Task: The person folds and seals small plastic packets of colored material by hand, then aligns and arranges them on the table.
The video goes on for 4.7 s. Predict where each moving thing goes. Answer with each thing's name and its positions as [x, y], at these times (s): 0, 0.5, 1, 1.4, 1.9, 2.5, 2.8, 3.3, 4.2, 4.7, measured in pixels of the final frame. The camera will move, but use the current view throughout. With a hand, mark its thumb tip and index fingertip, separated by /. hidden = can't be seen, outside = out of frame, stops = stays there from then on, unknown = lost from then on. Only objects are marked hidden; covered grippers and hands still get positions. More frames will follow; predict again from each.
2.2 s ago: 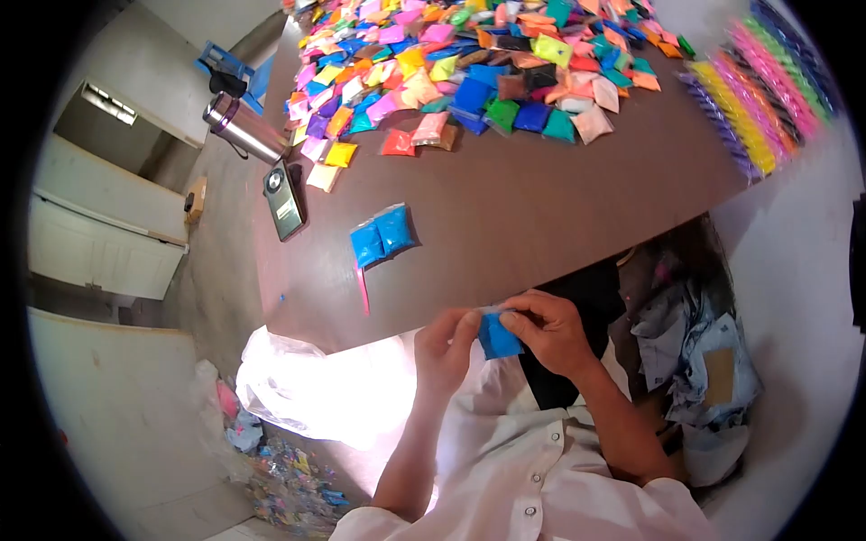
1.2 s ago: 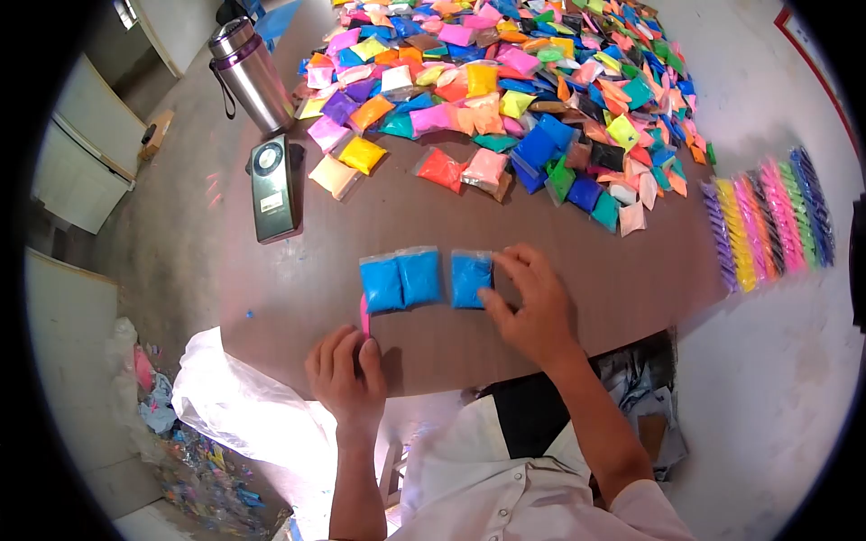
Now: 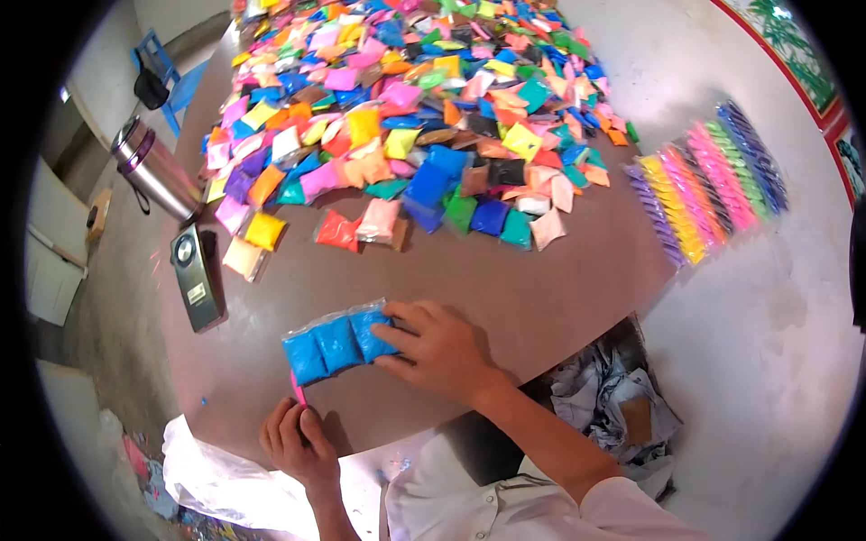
blue clay packet: hidden hidden hidden [585, 175] [473, 367] [422, 419] [426, 415] [499, 353] [438, 313] [515, 266]
left hand: [304, 414]/[300, 409] [302, 413]/[299, 410] [311, 405]/[301, 401] [310, 407]/[298, 402] [336, 437]/[327, 427] [403, 424]/[402, 415] [414, 429]/[407, 423] [337, 436]/[330, 430] [285, 415]/[277, 408] [283, 414]/[277, 408]
right hand: [390, 358]/[382, 328] [412, 343]/[412, 317] [586, 162]/[589, 168] [597, 178]/[593, 181] [487, 353]/[479, 353] [441, 407]/[431, 401] [443, 420]/[443, 396] [506, 349]/[498, 338] [447, 312]/[446, 281] [530, 248]/[530, 230]

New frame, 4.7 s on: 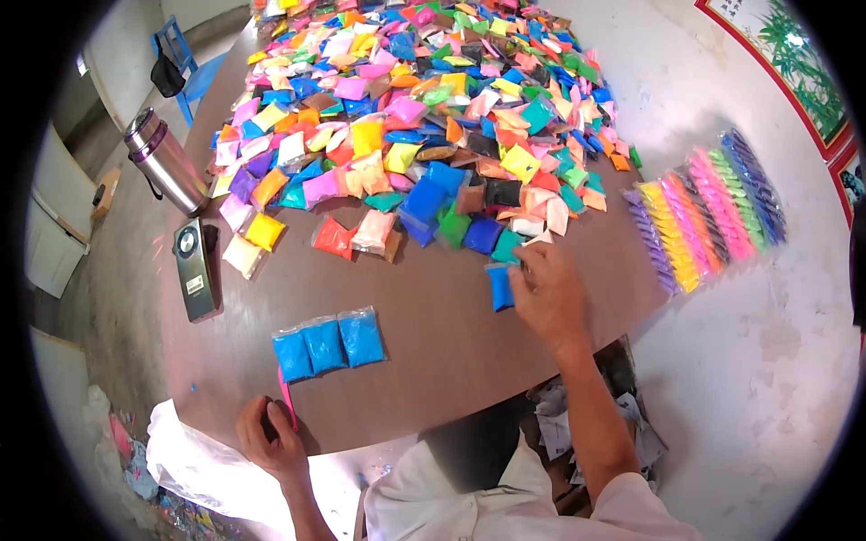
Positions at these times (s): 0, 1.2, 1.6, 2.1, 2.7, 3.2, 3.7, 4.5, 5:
blue clay packet: [502, 287] [502, 287] [502, 287] [556, 285] stops
blue clay packet: [445, 179] [520, 255] [524, 287] [572, 295] [575, 302] stops
light blue clay packet: hidden [451, 187] [451, 187] [451, 187] [451, 187] [477, 180] [421, 383] [393, 425] [394, 422]
left hand: [268, 408]/[262, 401] [269, 409]/[265, 404] [269, 409]/[265, 402] [271, 407]/[268, 403] [270, 408]/[266, 404] [271, 409]/[265, 404] [325, 435]/[309, 420] [392, 413]/[395, 420] [401, 413]/[401, 422]
right hand: [518, 270]/[520, 252] [519, 273]/[533, 248] [495, 309]/[516, 277] [555, 307]/[567, 285] [444, 210]/[454, 191] [489, 174]/[491, 180] [449, 390]/[443, 388] [420, 422]/[415, 418] [428, 413]/[425, 412]

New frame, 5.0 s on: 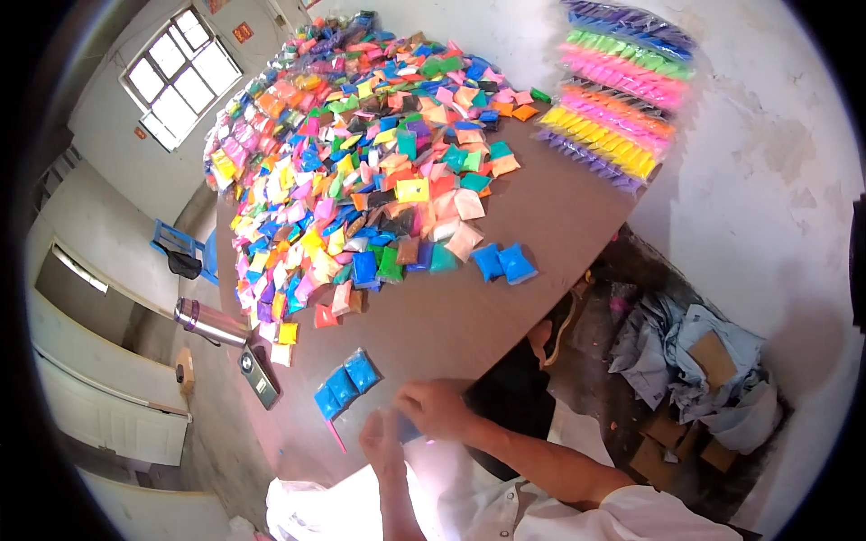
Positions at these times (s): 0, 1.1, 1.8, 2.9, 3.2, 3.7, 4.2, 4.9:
light blue clay packet: [403, 423] [396, 411] [392, 398] [408, 406] [408, 407] [407, 415] [408, 417] [403, 405]
right hand: [400, 403]/[404, 405] [398, 396]/[400, 394] [399, 395]/[397, 388] [400, 397]/[401, 395] [403, 400]/[404, 395] [401, 403]/[402, 399] [401, 400]/[405, 399] [398, 390]/[402, 389]

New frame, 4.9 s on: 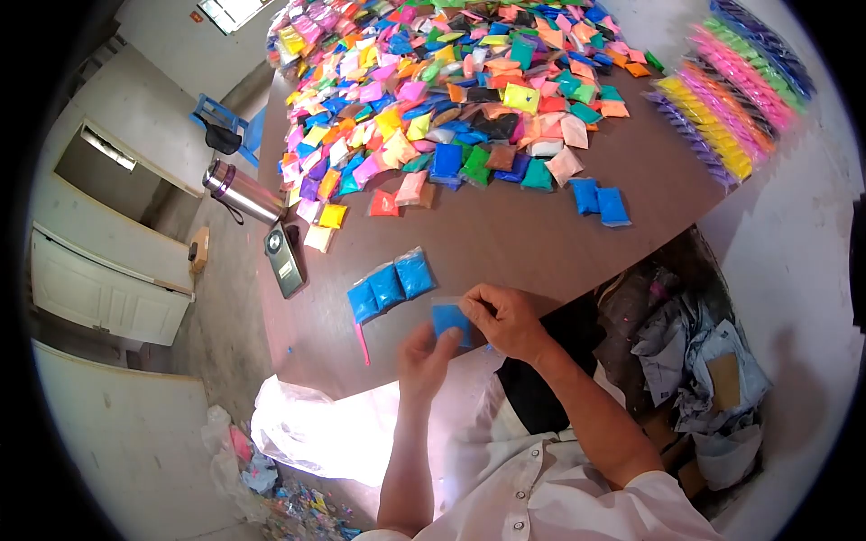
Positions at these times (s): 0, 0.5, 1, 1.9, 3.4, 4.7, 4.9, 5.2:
light blue clay packet: [452, 323] [458, 311] [450, 319] [455, 316] [478, 359] [500, 333] stops
pink plastic sculpting tool: [363, 342] [363, 342] [363, 342] [363, 342] [363, 342] [373, 360] [401, 355] [449, 345]
left hand: [454, 331]/[456, 321] [450, 334]/[452, 321] [458, 334]/[454, 317] [462, 333]/[457, 320] [442, 352]/[453, 354] [371, 369]/[368, 364] [442, 364]/[442, 362] [449, 345]/[446, 348]
right hand: [463, 305]/[465, 306] [471, 299]/[472, 302] [464, 311]/[464, 307] [468, 314]/[466, 303] [487, 371]/[483, 362] [498, 356]/[502, 334] stops

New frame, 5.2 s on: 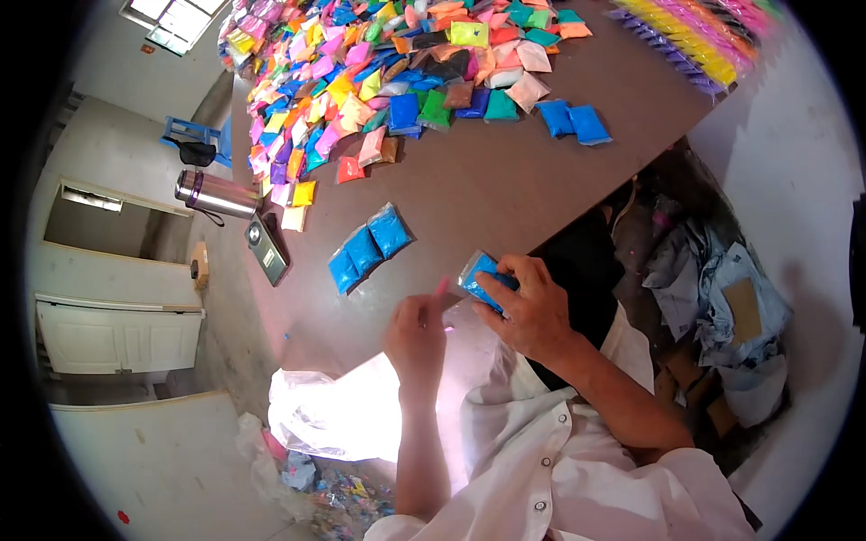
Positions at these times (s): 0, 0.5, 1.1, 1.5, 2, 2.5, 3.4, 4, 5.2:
light blue clay packet: [484, 279] [486, 279] [491, 282] [490, 282] [490, 279] [489, 274] [491, 274] [496, 277] [505, 264]
pink plastic sculpting tool: [436, 300] [451, 277] [467, 264] [465, 264] [454, 282] [488, 303] [456, 278] [488, 264] [500, 267]
left hand: [433, 299]/[431, 304] [450, 281]/[447, 283] [462, 262]/[455, 267] [462, 262]/[455, 267] [454, 282]/[451, 288] [480, 305]/[475, 311] [451, 280]/[447, 283] [485, 263]/[479, 264] [489, 267]/[484, 270]
right hand: [485, 304]/[484, 280] [487, 305]/[490, 284] [492, 311]/[494, 284] [507, 312]/[498, 293] [509, 304]/[503, 289] [510, 301]/[509, 289] [511, 301]/[505, 287] [508, 302]/[506, 289] [513, 280]/[525, 252]

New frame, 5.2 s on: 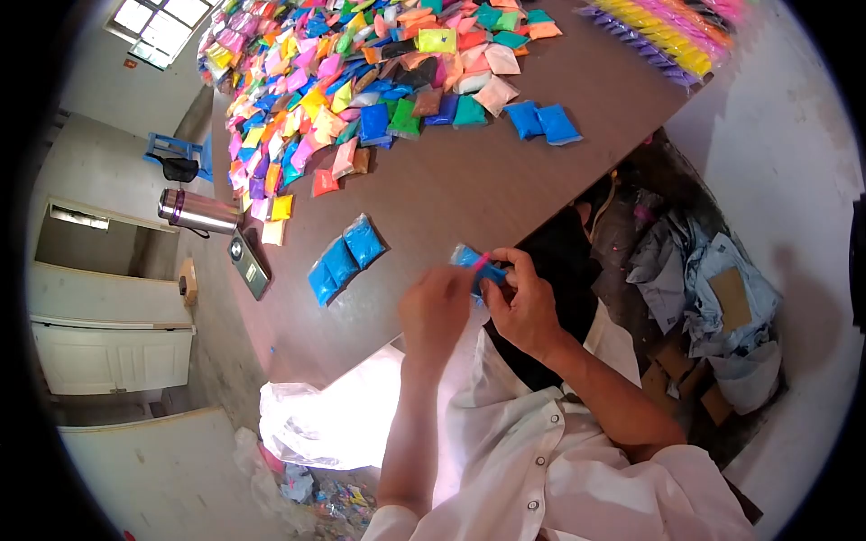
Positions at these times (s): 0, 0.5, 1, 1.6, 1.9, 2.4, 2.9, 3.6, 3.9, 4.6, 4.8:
light blue clay packet: [476, 269] [475, 270] [467, 262] [464, 265] [462, 268] [457, 269] [455, 271] [449, 271] [434, 265] [408, 239] [387, 224]
pink plastic sculpting tool: [472, 272] [440, 259] [440, 280] [442, 275] [442, 279] [426, 286] [430, 293] [299, 315] [294, 313] stops
left hand: [461, 273]/[456, 276] [437, 257]/[432, 262] [437, 279]/[433, 285] [432, 280]/[429, 285] [439, 290]/[436, 295] [425, 288]/[420, 299] [433, 297]/[430, 306] [296, 315]/[303, 323] [290, 313]/[299, 323] stops
right hand: [485, 285]/[496, 256] [488, 280]/[488, 254] [479, 297]/[479, 268] [479, 296]/[472, 273] [479, 288]/[469, 266] [478, 289]/[469, 269] [477, 288]/[467, 269] [459, 308]/[462, 268] [442, 296]/[445, 255] [429, 259]/[411, 240] [412, 240]/[389, 226]

